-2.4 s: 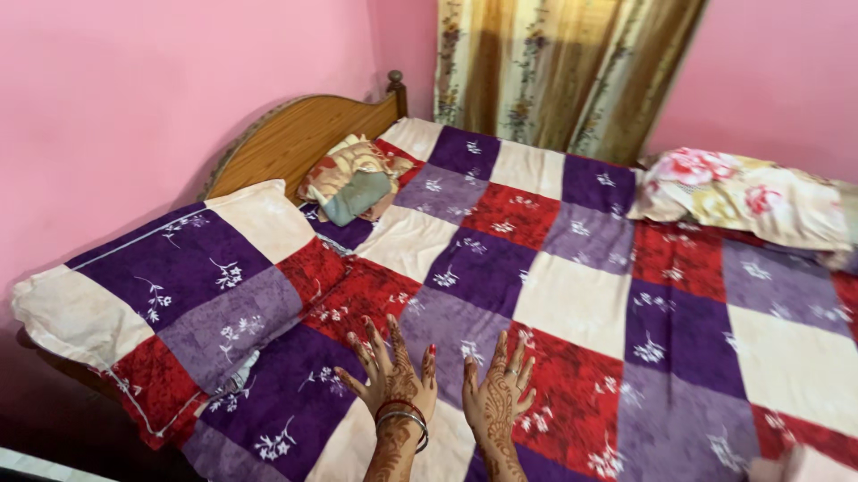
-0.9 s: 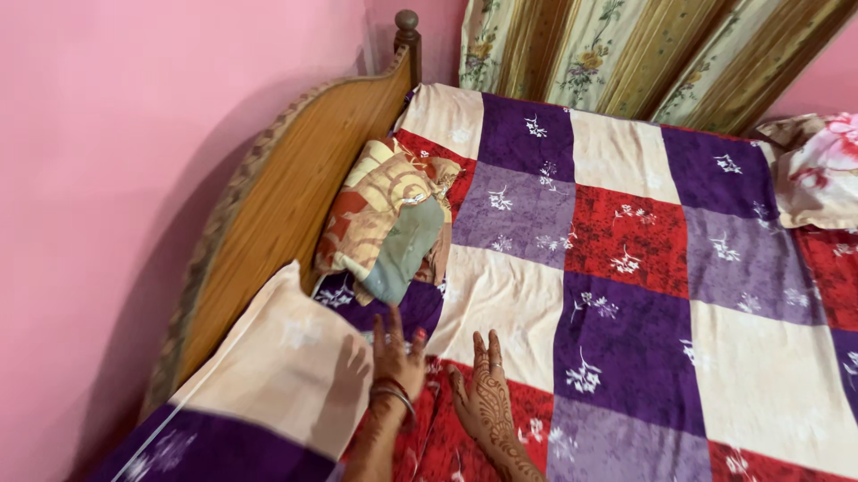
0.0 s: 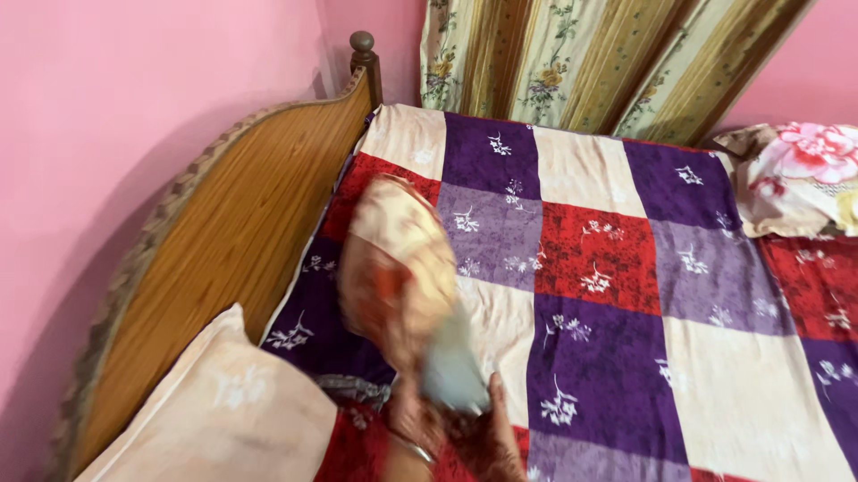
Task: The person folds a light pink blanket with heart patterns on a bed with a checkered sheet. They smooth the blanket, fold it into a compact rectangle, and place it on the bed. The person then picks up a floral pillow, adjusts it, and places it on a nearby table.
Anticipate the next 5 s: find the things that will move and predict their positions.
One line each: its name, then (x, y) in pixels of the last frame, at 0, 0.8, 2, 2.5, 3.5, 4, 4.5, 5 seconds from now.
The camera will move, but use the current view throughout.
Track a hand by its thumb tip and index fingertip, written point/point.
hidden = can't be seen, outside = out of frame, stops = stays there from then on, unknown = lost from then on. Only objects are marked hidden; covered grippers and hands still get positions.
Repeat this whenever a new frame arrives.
orange and cream patterned pillow: (406, 295) (749, 463) outside outside outside outside outside outside
left hand: (413, 360)/(433, 359) outside outside outside outside outside outside outside
right hand: (494, 385)/(471, 390) outside outside outside outside outside outside outside

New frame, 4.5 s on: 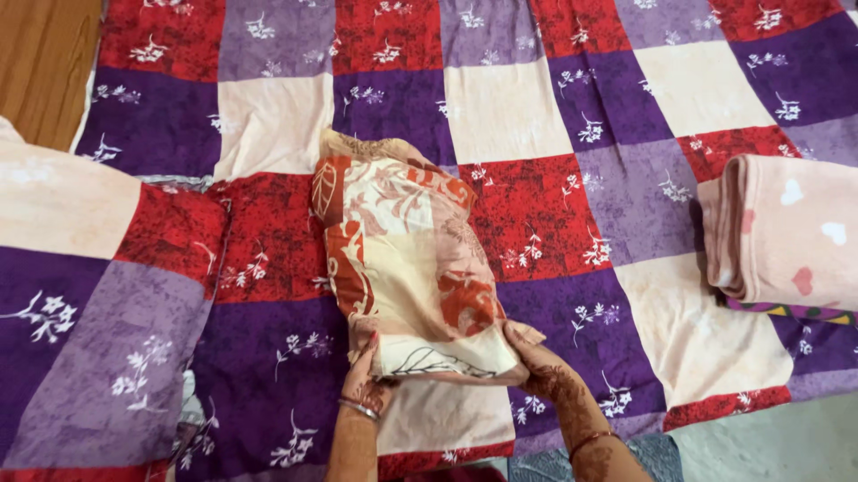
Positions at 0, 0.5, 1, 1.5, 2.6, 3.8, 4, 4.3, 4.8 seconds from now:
orange and cream patterned pillow: (413, 261) (405, 265) (396, 267) (395, 270) outside (841, 216) (854, 221) outside outside
left hand: (377, 333)/(388, 332) (340, 347)/(340, 317) (348, 360)/(303, 355) (306, 313)/(320, 304) outside outside/(827, 115) (853, 161)/(814, 136) outside outside
right hand: (511, 320)/(485, 332) (545, 315)/(508, 321) (472, 341)/(495, 336) (472, 311)/(460, 309) outside outside outside outside outside

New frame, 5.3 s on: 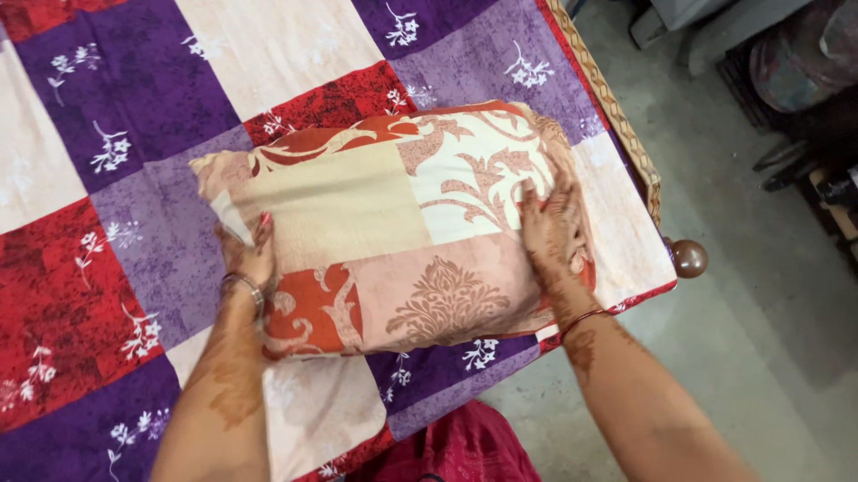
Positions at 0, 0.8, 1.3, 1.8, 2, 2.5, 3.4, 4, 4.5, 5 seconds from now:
orange and cream patterned pillow: (399, 234) (401, 253) (423, 288) (537, 442) outside outside outside outside outside outside
left hand: (276, 218)/(232, 220) (250, 245)/(281, 250) (300, 265)/(324, 265) (433, 305)/(447, 290) (519, 348)/(520, 351) outside outside outside outside outside
right hand: (524, 192)/(563, 181) (558, 222)/(543, 243) (595, 295)/(573, 303) outside outside outside outside outside outside outside

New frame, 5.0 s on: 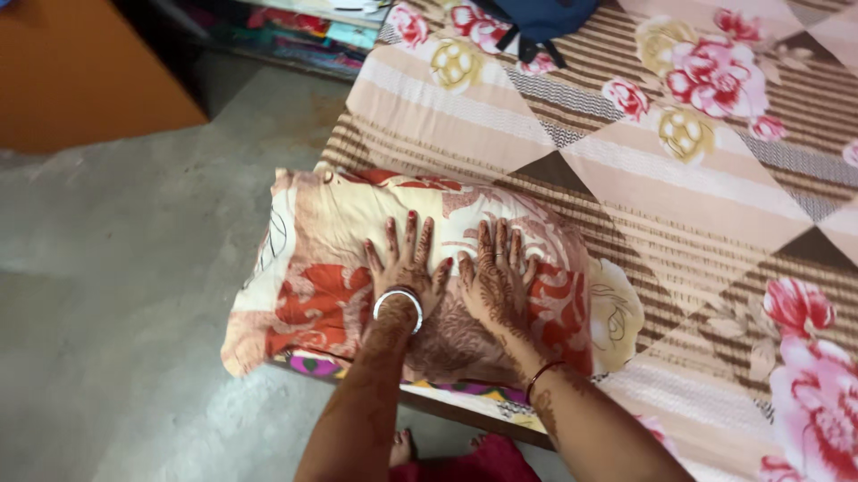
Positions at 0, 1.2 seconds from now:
left hand: (448, 261)/(424, 217) outside
right hand: (463, 259)/(487, 223) outside

